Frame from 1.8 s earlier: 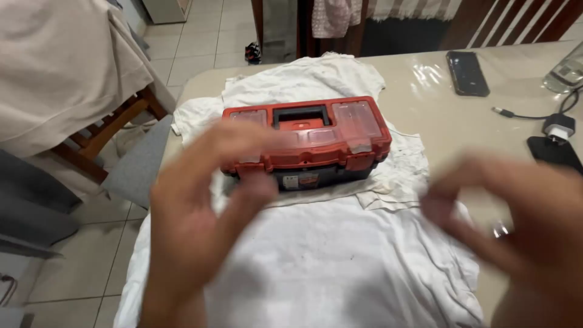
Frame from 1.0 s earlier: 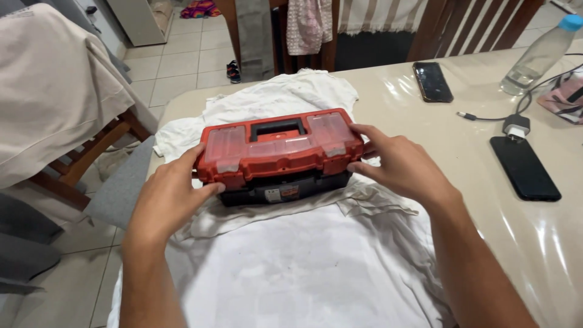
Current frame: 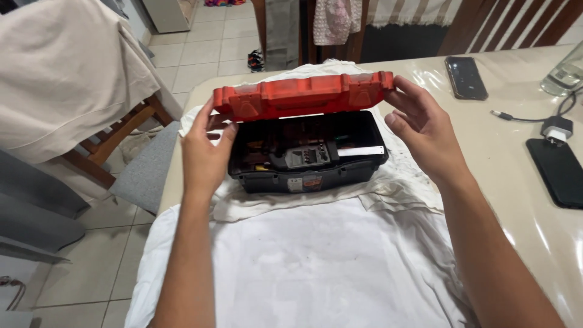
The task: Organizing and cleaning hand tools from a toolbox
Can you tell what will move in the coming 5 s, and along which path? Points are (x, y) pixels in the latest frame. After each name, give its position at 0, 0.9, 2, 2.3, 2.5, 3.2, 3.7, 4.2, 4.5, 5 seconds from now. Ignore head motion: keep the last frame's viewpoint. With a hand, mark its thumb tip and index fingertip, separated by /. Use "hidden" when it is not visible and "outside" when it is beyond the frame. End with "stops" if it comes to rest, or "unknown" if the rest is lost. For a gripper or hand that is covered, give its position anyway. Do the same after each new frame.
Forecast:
gray socket and bit set: (305, 155) (305, 155) (296, 150) (296, 141) (297, 134) (300, 145) (352, 207) (366, 211) (365, 221) (368, 219)
left hand: (233, 128)/(211, 96) (240, 142)/(239, 116) (279, 148)/(270, 130) (277, 141)/(268, 122) (277, 139)/(265, 114) (278, 126)/(268, 107) (337, 177)/(323, 177) (341, 190)/(326, 187) (342, 194)/(331, 193) (342, 197)/(335, 190)
right hand: (381, 119)/(395, 76) (384, 106)/(369, 103) (335, 153)/(327, 135) (334, 142)/(330, 119) (337, 138)/(340, 107) (333, 154)/(328, 117) (379, 222)/(382, 189) (395, 217)/(387, 193) (399, 214)/(388, 195) (400, 211)/(391, 194)

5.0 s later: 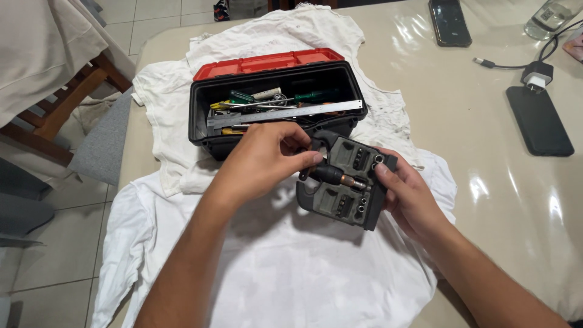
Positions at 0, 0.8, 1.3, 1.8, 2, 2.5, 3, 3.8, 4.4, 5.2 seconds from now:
gray socket and bit set: (346, 179) (383, 178) (402, 177) (399, 183) (394, 181) stops
steel caliper: (282, 114) (282, 114) (282, 114) (282, 114) (296, 113) (289, 91) (249, 58) (260, 205) (266, 206) (280, 217)
left hand: (318, 157)/(311, 150) (347, 205)/(341, 171) (372, 194)/(365, 180) (341, 138)/(331, 137) (282, 113)/(282, 103) (268, 109)/(276, 89) (252, 54)/(259, 56) (262, 207)/(259, 188) (252, 207)/(252, 197) (272, 115)/(270, 97)
right hand: (380, 169)/(371, 152) (403, 147)/(391, 134) (419, 138)/(404, 131) (422, 142)/(427, 124) (415, 146)/(419, 126) (401, 156)/(401, 134) (407, 152)/(403, 134) (376, 178)/(364, 162) (372, 178)/(364, 161) (378, 175)/(368, 163)

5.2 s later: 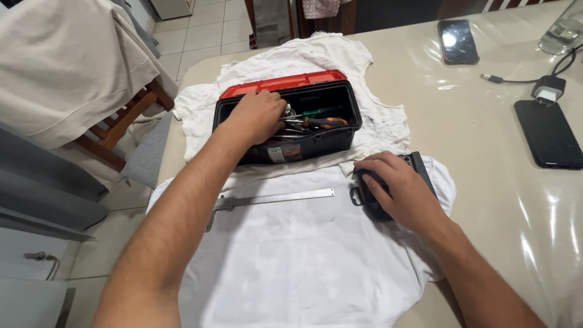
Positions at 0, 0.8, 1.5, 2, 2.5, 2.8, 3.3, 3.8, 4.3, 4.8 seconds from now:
long green-handled screwdriver: (306, 114) (286, 82) (285, 184) stops
orange and black screwdriver: (310, 121) (288, 97) (285, 204) (280, 212) stops
short green-handled screwdriver: (267, 121) (267, 121) (267, 121) (267, 121) (267, 121) (267, 121) (280, 128) (274, 103) (276, 158) (300, 190)
black-handled screwdriver: hidden hidden hidden hidden hidden hidden hidden (301, 105) (309, 146) (331, 180)
white marker with yellow cap: (269, 111) (269, 111) (269, 111) (269, 111) (269, 111) (269, 111) (268, 112) (266, 112) (257, 113) (257, 113)
left hand: (281, 126)/(280, 110) (254, 103)/(253, 102) (264, 191)/(265, 189) (271, 182)/(275, 178) (262, 127)/(269, 104) (266, 133)/(267, 106) (292, 127)/(286, 117) (266, 93)/(265, 101) (264, 137)/(271, 144) (296, 175)/(298, 177)
right hand: (365, 177)/(357, 166) (368, 175)/(359, 164) (365, 175)/(355, 162) (362, 180)/(354, 164) (359, 186)/(350, 169) (358, 187)/(351, 169) (357, 187)/(350, 171) (358, 185)/(350, 169) (355, 182)/(354, 151) (347, 197)/(340, 169)

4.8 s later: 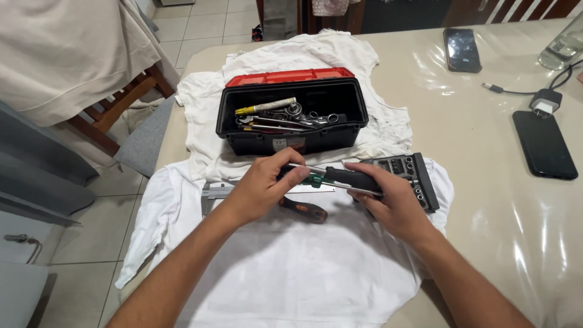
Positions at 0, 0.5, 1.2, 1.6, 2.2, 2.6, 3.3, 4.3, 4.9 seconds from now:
short green-handled screwdriver: (319, 180) (287, 187) (290, 193) (288, 194) (272, 196) stops
black-handled screwdriver: (339, 176) (343, 169) (327, 187) (326, 190) (343, 189) (304, 159) (301, 196) (300, 209) (336, 284)
beige cleaning rag: hidden hidden hidden hidden hidden outside outside (353, 256) (413, 308)
left hand: (305, 168)/(306, 171) (275, 180)/(278, 166) (277, 199)/(276, 186) (291, 194)/(293, 183) (347, 201)/(351, 179) (315, 160)/(308, 139) (312, 201)/(311, 167) (320, 218)/(322, 209) (357, 308)/(365, 284)
right hand: (352, 194)/(348, 166) (358, 184)/(356, 162) (344, 198)/(339, 179) (352, 184)/(349, 168) outside outside outside/(473, 323) (407, 225)/(405, 206) (427, 290)/(416, 259)

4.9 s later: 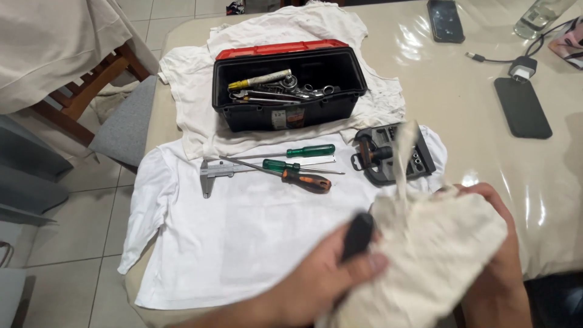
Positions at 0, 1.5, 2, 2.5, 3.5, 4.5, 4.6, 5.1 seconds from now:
black-handled screwdriver: (355, 242) (357, 215) (332, 185) (331, 163) (324, 182) stops
beige cleaning rag: (424, 260) (412, 272) (395, 259) (379, 205) (359, 211) stops
left hand: (380, 260)/(382, 241) (392, 222)/(366, 229) (359, 184)/(346, 195) (337, 175)/(332, 160) (332, 192)/(327, 185) (332, 194)/(327, 187) (339, 197)/(331, 195) (334, 193)/(328, 186)
right hand: (429, 246)/(419, 219) (392, 226)/(377, 215) (378, 196)/(369, 182) (349, 173)/(350, 150) (333, 169)/(340, 152) (331, 176)/(332, 154) (332, 176)/(334, 155) (335, 179)/(343, 160)

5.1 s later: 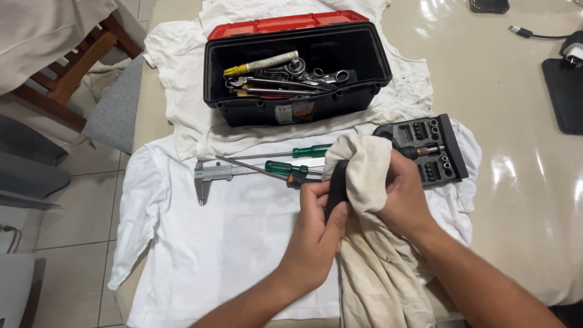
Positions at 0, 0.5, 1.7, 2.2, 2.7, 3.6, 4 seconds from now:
black-handled screwdriver: (336, 191) (335, 197) (337, 189) (331, 190) (340, 186) (342, 179) (345, 178)
left hand: (344, 205)/(337, 192) (344, 207)/(337, 192) (343, 202)/(338, 197) (340, 200)/(335, 196) (345, 199)/(339, 195) (344, 198)/(343, 200) (346, 198)/(353, 200)
right hand: (346, 185)/(355, 162) (348, 189)/(373, 190) (357, 162)/(359, 156) (341, 185)/(337, 162) (366, 152)/(358, 154) (347, 174)/(340, 179) (359, 161)/(355, 185)

